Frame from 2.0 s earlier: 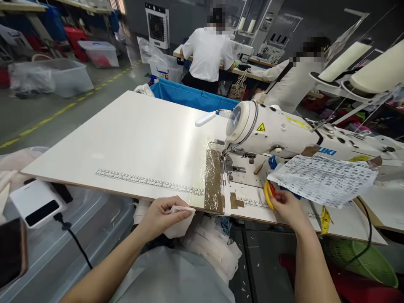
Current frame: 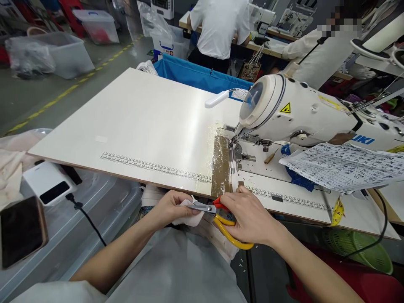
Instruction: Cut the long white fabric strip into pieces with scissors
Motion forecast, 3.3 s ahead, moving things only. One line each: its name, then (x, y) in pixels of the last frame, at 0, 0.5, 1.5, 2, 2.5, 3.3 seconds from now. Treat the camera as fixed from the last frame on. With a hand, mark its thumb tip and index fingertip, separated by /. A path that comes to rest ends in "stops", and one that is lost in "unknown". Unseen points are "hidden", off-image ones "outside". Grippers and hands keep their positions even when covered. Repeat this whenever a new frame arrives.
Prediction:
scissors with red and yellow handles: (219, 214) (221, 213) (273, 180) (273, 180) (273, 180) (282, 181)
white fabric strip: (189, 215) (190, 217) (165, 236) (165, 203) (176, 201) hidden
left hand: (203, 211)/(198, 215) (202, 212)/(199, 217) (147, 263)/(146, 263) (139, 200)/(146, 192) (163, 205)/(166, 198) (208, 237)/(213, 228)
right hand: (220, 219)/(227, 215) (217, 214)/(233, 217) (178, 211)/(176, 221) (198, 210)/(191, 197) (250, 229)/(245, 225) (280, 187)/(284, 187)

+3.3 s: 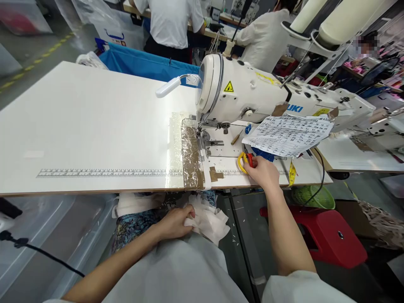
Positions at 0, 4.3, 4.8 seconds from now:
scissors with red and yellow handles: (246, 158) (240, 146) (240, 146)
white fabric strip: (193, 221) (161, 171) (180, 172)
right hand: (246, 164)/(250, 163) (227, 184)/(227, 170) (246, 177)/(247, 168)

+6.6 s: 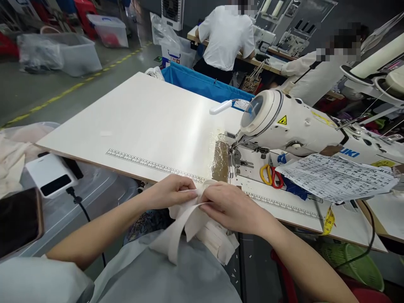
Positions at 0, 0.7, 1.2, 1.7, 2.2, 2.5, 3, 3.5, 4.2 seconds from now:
white fabric strip: (188, 215) (192, 211) (191, 209) (197, 214) (191, 222) (194, 218) (191, 218) (196, 219) (181, 213)
left hand: (202, 194)/(192, 201) (200, 195)/(192, 202) (198, 196)/(187, 203) (201, 199)/(194, 205) (197, 209)/(191, 214) (186, 211)/(182, 214) (171, 208)/(164, 214) (162, 201)/(166, 205) (169, 169)/(170, 181)
right hand: (204, 204)/(210, 212) (207, 197)/(210, 201) (202, 197)/(203, 195) (200, 198)/(212, 206) (199, 207)/(208, 216) (205, 207)/(213, 219) (210, 212)/(219, 226) (225, 224)/(232, 236) (204, 227)/(199, 231)

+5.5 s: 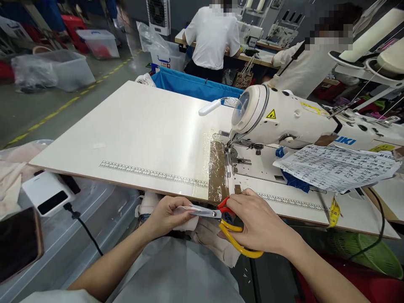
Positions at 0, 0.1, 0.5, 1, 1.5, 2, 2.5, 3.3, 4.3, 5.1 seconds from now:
scissors with red and yellow handles: (225, 219) (224, 218) (221, 220) (221, 221) (214, 219) (257, 170) (257, 164) stops
white fabric strip: (188, 221) (187, 223) (185, 227) (187, 228) (187, 230) (174, 230) (160, 249) (163, 211) hidden hidden
white fabric strip: hidden hidden hidden hidden hidden hidden hidden hidden (212, 256) (203, 174)
left hand: (196, 211)/(193, 217) (195, 211)/(194, 216) (196, 214)/(193, 219) (198, 217)/(194, 224) (199, 218)/(194, 225) (180, 219)/(177, 224) (139, 282)/(137, 285) unknown
right hand: (223, 224)/(233, 219) (224, 221)/(233, 218) (223, 221)/(230, 219) (222, 221)/(230, 223) (216, 220)/(223, 221) (257, 178)/(261, 180) (174, 222)/(174, 218) (192, 226)/(189, 215) (225, 237)/(222, 243) (276, 206)/(271, 207)

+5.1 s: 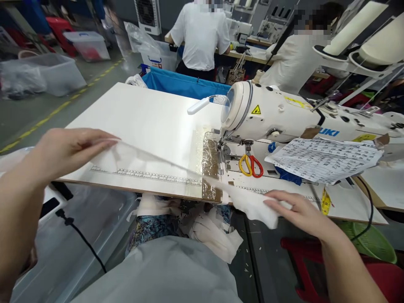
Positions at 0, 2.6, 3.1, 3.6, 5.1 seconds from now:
white fabric strip: (193, 173) (198, 178) (194, 179) (159, 200) hidden
right hand: (266, 200)/(263, 201) (252, 197)/(253, 185) (264, 195)/(268, 185) (225, 219)/(221, 214) (279, 202)/(273, 198)

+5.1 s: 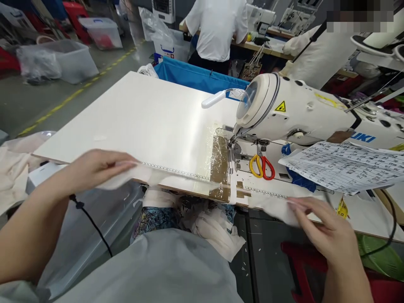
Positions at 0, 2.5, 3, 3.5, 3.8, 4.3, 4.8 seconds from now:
white fabric strip: (205, 187) (202, 178) (204, 178) (176, 197) (170, 198) hidden hidden
white fabric strip: hidden hidden hidden hidden hidden (218, 228) (193, 221)
right hand: (293, 208)/(287, 203) (258, 201)/(261, 187) (280, 203)/(283, 192) (235, 223)/(230, 217) (218, 249)/(219, 250) (221, 235)/(217, 235) (267, 240)/(265, 243)

